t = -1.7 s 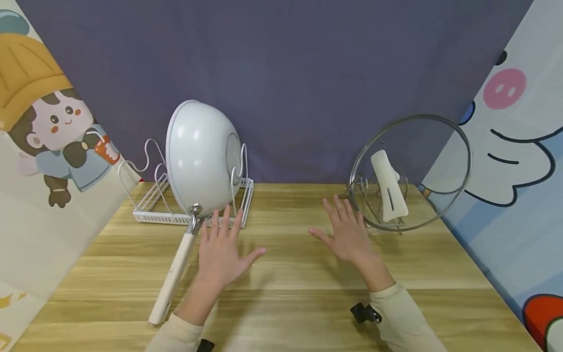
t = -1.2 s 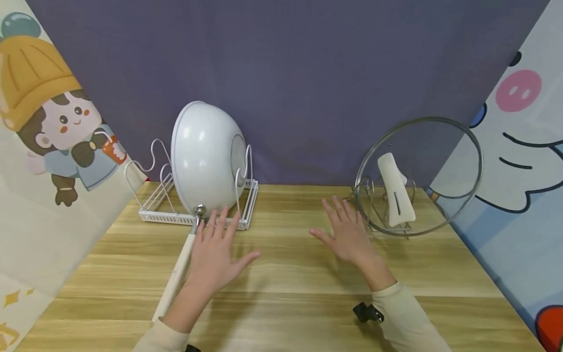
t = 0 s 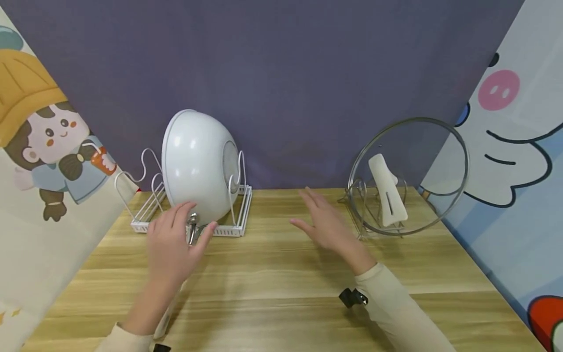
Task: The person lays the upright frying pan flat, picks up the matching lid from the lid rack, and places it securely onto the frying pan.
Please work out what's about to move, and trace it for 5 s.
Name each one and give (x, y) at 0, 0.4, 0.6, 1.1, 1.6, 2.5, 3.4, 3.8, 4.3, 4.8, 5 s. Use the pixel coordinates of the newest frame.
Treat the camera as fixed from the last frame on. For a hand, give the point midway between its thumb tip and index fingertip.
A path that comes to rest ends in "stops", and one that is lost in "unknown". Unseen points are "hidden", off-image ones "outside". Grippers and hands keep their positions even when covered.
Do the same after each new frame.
left hand: (205, 214) (175, 200) (160, 192) (150, 175) (153, 176) (152, 182) (149, 184) stops
right hand: (297, 204) (289, 203) (288, 203) (281, 200) (260, 193) (231, 188) (229, 188) (228, 187) (232, 182) stops

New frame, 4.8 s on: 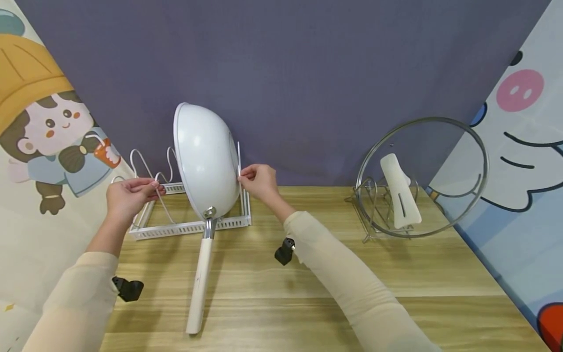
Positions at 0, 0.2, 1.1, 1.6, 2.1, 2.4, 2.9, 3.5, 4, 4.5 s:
left hand: (156, 183) (156, 182) (164, 216) (192, 253) (204, 273) (205, 281) (202, 296) stops
right hand: (241, 177) (241, 177) (246, 195) (241, 220) (232, 225) (225, 226) (217, 231) (203, 236) (193, 236) (190, 236)

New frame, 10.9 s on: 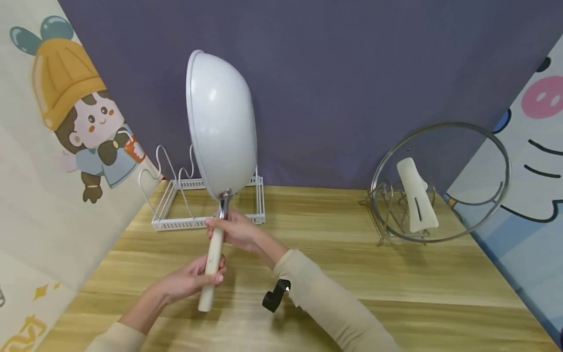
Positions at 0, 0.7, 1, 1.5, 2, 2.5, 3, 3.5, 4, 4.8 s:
white frying pan with cream handle: (223, 128) (236, 107) (251, 102) (262, 105) (271, 110) (283, 111) (291, 117) (303, 123) (320, 128) (321, 142)
left hand: (223, 278) (240, 273) (243, 268) (244, 268) (247, 272) (247, 272) (250, 277) (272, 282) (290, 283) (302, 294)
right hand: (210, 223) (224, 215) (230, 214) (233, 213) (237, 217) (239, 219) (244, 223) (264, 230) (283, 231) (293, 241)

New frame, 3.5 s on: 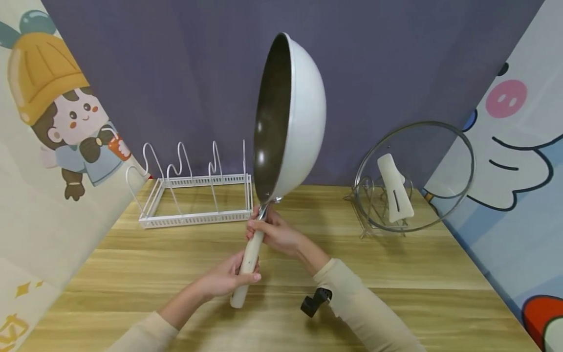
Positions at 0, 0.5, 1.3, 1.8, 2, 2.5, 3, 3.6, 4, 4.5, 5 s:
white frying pan with cream handle: (289, 120) (305, 125) (306, 139) (313, 142) (320, 135) (337, 133) (338, 140) (325, 143) (325, 143) (323, 153) (315, 151)
left hand: (261, 273) (278, 273) (289, 282) (292, 287) (295, 285) (299, 275) (306, 281) (310, 287) stops
right hand: (253, 223) (271, 223) (281, 232) (279, 234) (281, 229) (288, 228) (295, 234) (297, 238) stops

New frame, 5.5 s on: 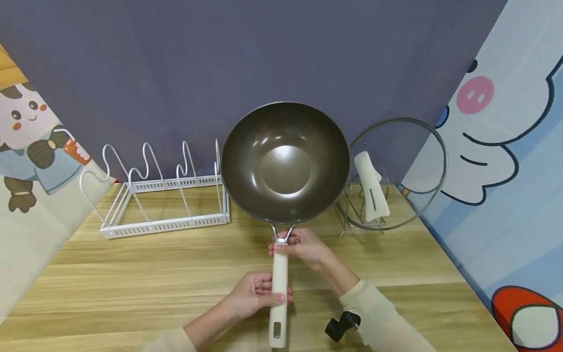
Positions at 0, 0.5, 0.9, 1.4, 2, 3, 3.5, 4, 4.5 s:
white frying pan with cream handle: (285, 166) (285, 179) (284, 189) (283, 195) (283, 199) (282, 203) (280, 206) stops
left hand: (289, 296) (285, 304) (284, 311) (281, 312) (280, 313) (278, 317) (275, 323) (271, 327) (269, 330)
right hand: (276, 247) (273, 256) (272, 262) (270, 265) (269, 267) (267, 270) (264, 275) (261, 278) (260, 279)

